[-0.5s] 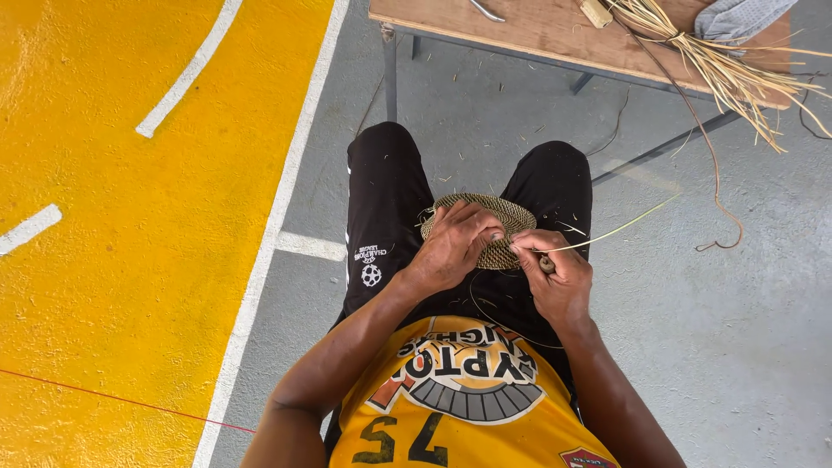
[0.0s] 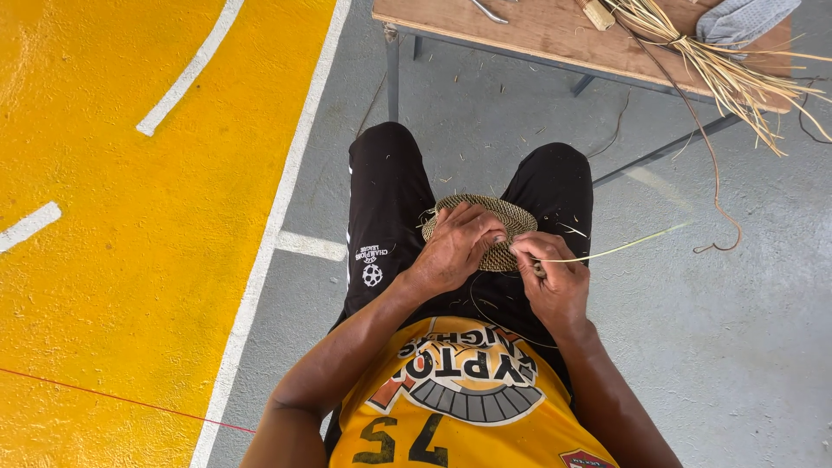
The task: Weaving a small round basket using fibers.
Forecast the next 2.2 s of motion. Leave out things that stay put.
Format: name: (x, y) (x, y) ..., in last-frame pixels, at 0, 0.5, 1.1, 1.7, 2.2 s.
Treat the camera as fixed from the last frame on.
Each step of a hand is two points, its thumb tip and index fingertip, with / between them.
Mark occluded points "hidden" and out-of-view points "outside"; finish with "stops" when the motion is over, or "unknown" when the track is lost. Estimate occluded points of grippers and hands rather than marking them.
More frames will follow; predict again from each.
long pale fiber strand: (608, 251) (593, 223) (644, 228) hidden hidden
wooden-handled awl: (538, 269) (529, 270) (520, 272) (528, 262) (545, 253)
left hand: (498, 236)/(500, 236) (496, 244)/(496, 242) (489, 256)/(487, 253) (480, 290)/(476, 274) (481, 293)/(477, 279)
right hand: (513, 250)/(518, 243) (506, 254)/(513, 248) (498, 265)/(507, 259) (503, 263)/(498, 252) (515, 248)/(513, 240)

